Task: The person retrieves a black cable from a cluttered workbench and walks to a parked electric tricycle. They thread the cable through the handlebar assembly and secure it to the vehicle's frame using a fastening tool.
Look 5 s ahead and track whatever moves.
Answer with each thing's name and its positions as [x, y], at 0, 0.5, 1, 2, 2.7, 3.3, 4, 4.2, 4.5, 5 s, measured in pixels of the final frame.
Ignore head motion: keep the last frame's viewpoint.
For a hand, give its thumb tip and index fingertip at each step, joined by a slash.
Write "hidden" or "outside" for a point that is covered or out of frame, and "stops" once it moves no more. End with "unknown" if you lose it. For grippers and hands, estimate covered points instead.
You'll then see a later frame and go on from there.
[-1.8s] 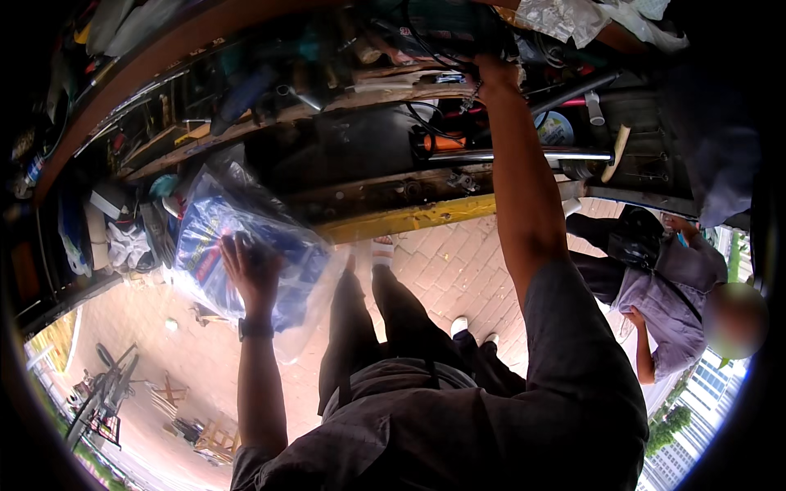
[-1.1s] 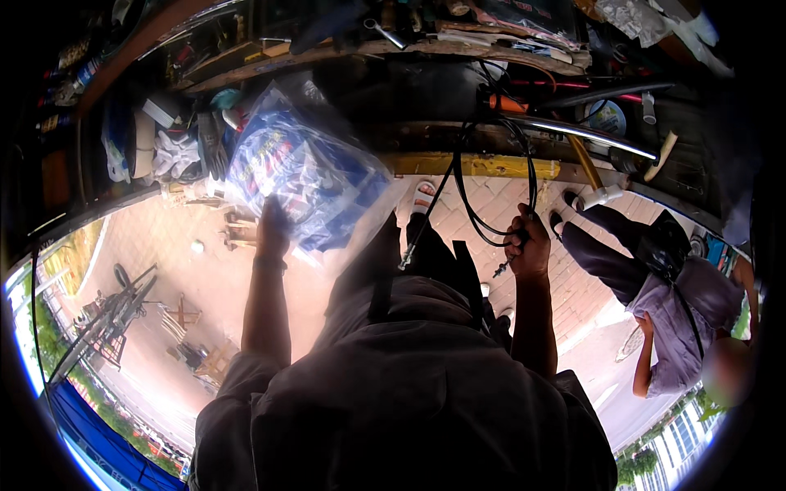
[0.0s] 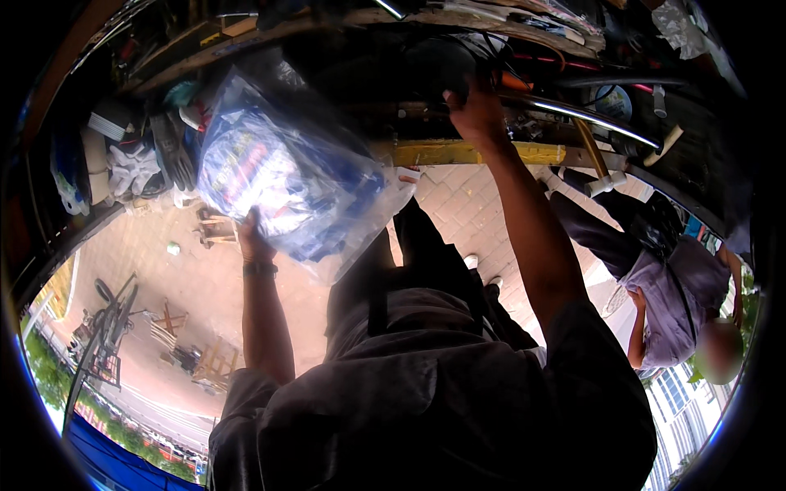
clear plastic bag with blue printed packaging: [292, 172] [290, 170] [458, 100] [565, 13] [608, 46] stops
black brake cable with metal ends: [445, 71] [451, 68] [451, 68] [451, 68] [431, 73] [494, 145] [550, 338] [520, 386] [467, 415] [455, 445]
left hand: [250, 210]/[262, 196] [257, 217]/[265, 201] [354, 164]/[349, 142] outside [338, 174]/[332, 152] [405, 110]/[436, 126] [540, 368]/[528, 359] [493, 414]/[483, 402] [453, 439]/[443, 429] [466, 434]/[448, 436]
right hand: [448, 91]/[465, 74] [319, 168]/[330, 116] [528, 161]/[520, 103] [634, 39]/[630, 31] [468, 86]/[474, 86] [532, 194]/[521, 185] [487, 340]/[481, 328] [480, 368]/[470, 364] [471, 377]/[470, 365] [437, 407]/[434, 398]

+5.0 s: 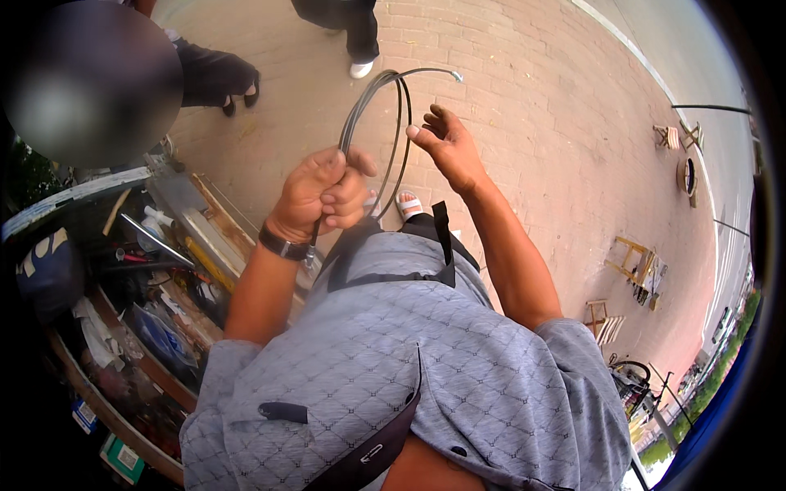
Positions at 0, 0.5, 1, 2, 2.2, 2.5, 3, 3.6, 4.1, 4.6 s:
black brake cable with metal ends: [375, 137] [383, 175] [442, 154] [514, 163] [497, 147] [498, 130] [452, 82] [474, 101] [373, 108] [403, 194]
left hand: [332, 149]/[371, 168] [324, 152]/[397, 184] [392, 132]/[375, 86] [474, 123]/[481, 142] [459, 104]/[465, 121] [428, 80]/[434, 96] [380, 50]/[397, 67] [303, 63]/[337, 72] [223, 53]/[259, 43] [275, 45]/[299, 40]
right hand: [414, 130]/[431, 112] [434, 133]/[440, 129] [485, 137]/[493, 149] [531, 154]/[534, 146] [530, 144]/[537, 140] [573, 125]/[558, 125] [505, 147]/[506, 127] [561, 75]/[547, 73] [570, 116]/[570, 114] [626, 117]/[613, 112]

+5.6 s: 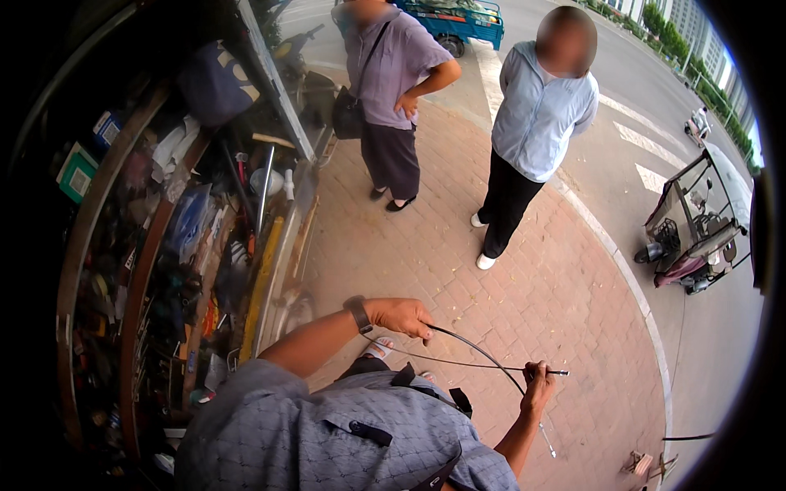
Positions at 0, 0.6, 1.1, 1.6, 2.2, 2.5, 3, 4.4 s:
black brake cable with metal ends: [424, 350] [432, 294] [401, 313] [402, 314] [407, 320] [496, 352] [494, 362] [526, 354]
left hand: [429, 338]/[424, 345] [406, 286]/[406, 293] [455, 377]/[451, 366] [440, 343]/[428, 336] [478, 379]/[466, 365] [482, 361]/[472, 355] [494, 334]/[498, 335] [520, 357]/[521, 357]
right hand: [546, 362]/[531, 366] [481, 395]/[475, 397] [462, 371]/[458, 376] [517, 378]/[505, 383] [544, 360]/[531, 361] [541, 368]/[535, 356] [541, 328]/[538, 320] [540, 350]/[537, 354]

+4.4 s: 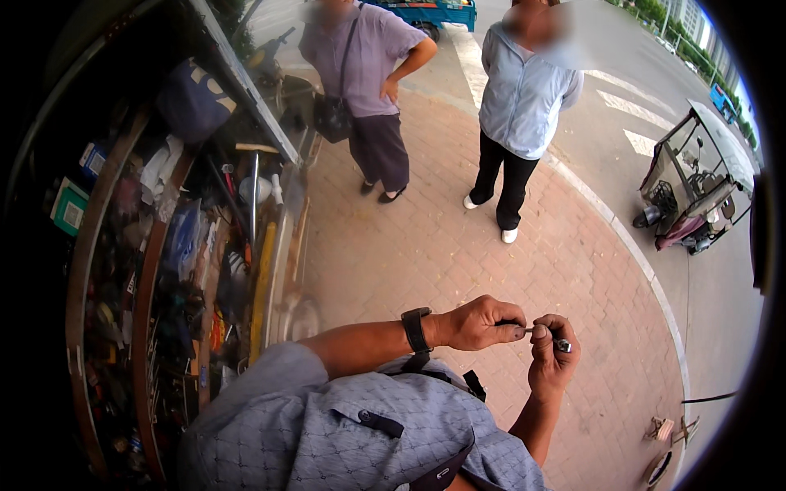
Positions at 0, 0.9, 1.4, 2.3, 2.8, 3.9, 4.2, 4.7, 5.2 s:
black brake cable with metal ends: [526, 330] [529, 335] [520, 348] [515, 349] [522, 361] [612, 340] [631, 316] [641, 289] [652, 290]
left hand: [520, 334]/[522, 334] [514, 340]/[519, 343] [511, 345]/[511, 352] [500, 347]/[501, 356] [511, 358]/[511, 365] [611, 338]/[605, 347] [633, 308]/[629, 316] [640, 291]/[638, 297] [645, 291]/[643, 297]
right hand: [539, 325]/[537, 329] [537, 342]/[545, 331] [523, 356]/[519, 340] [520, 354]/[516, 340] [535, 358]/[529, 346] [622, 346]/[619, 339] [643, 309]/[639, 309] [654, 285]/[649, 286] [658, 285]/[653, 284]

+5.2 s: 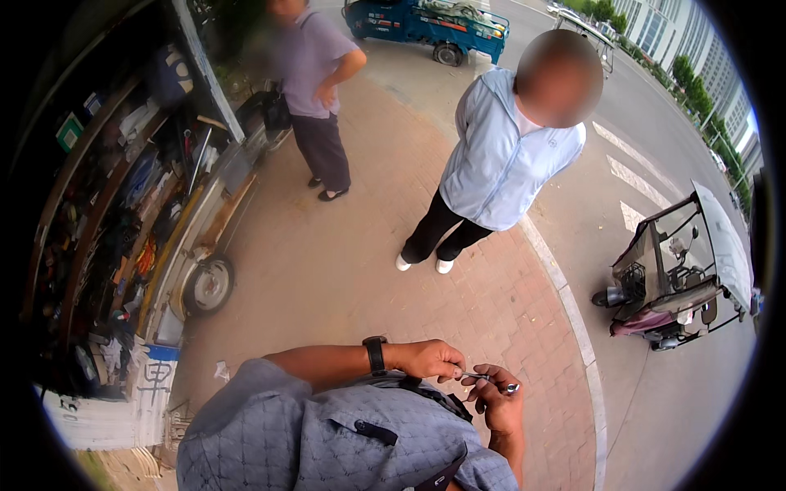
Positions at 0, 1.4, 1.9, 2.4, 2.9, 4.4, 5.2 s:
black brake cable with metal ends: [473, 377] [473, 368] [470, 367] [463, 365] [451, 366] [472, 355] [561, 402]
left hand: [459, 374]/[459, 379] [456, 364]/[454, 369] [454, 363]/[452, 369] [453, 359]/[450, 365] [449, 355]/[445, 360] [464, 348]/[464, 357] [613, 395]/[607, 400]
right hand: [482, 375]/[478, 371] [483, 369]/[478, 362] [477, 372]/[475, 360] [478, 364]/[473, 357] [476, 358]/[473, 358] [467, 363]/[469, 355] [537, 407]/[539, 397]

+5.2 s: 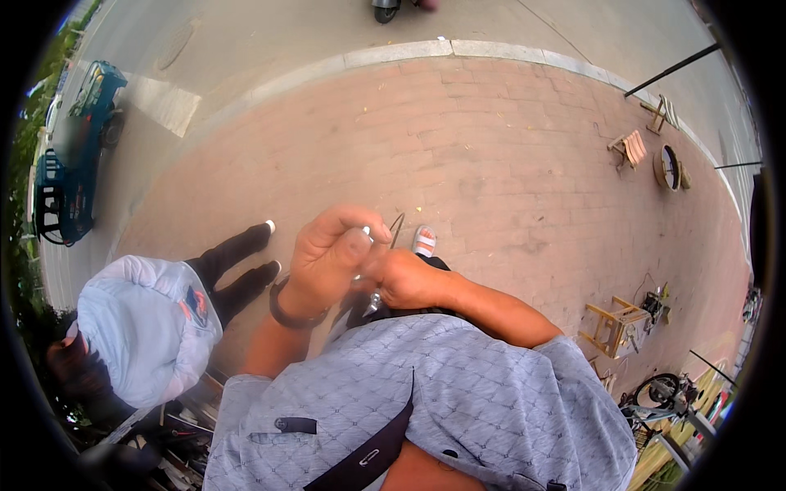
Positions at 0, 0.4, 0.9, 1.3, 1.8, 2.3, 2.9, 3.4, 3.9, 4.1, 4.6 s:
black brake cable with metal ends: [395, 231] [510, 121] [573, 38] outside outside outside outside outside outside [506, 11] [513, 8]
left hand: [359, 234]/[379, 228] [473, 7]/[491, 23] [554, 42]/[555, 44] [575, 3]/[569, 3] outside outside outside outside outside outside [506, 6]/[504, 9]
right hand: [375, 285]/[358, 283] [478, 158]/[477, 157] [579, 32]/[575, 31] outside [637, 8]/[633, 11] outside outside outside [582, 1]/[582, 6] [581, 13]/[582, 19] [555, 27]/[554, 29]

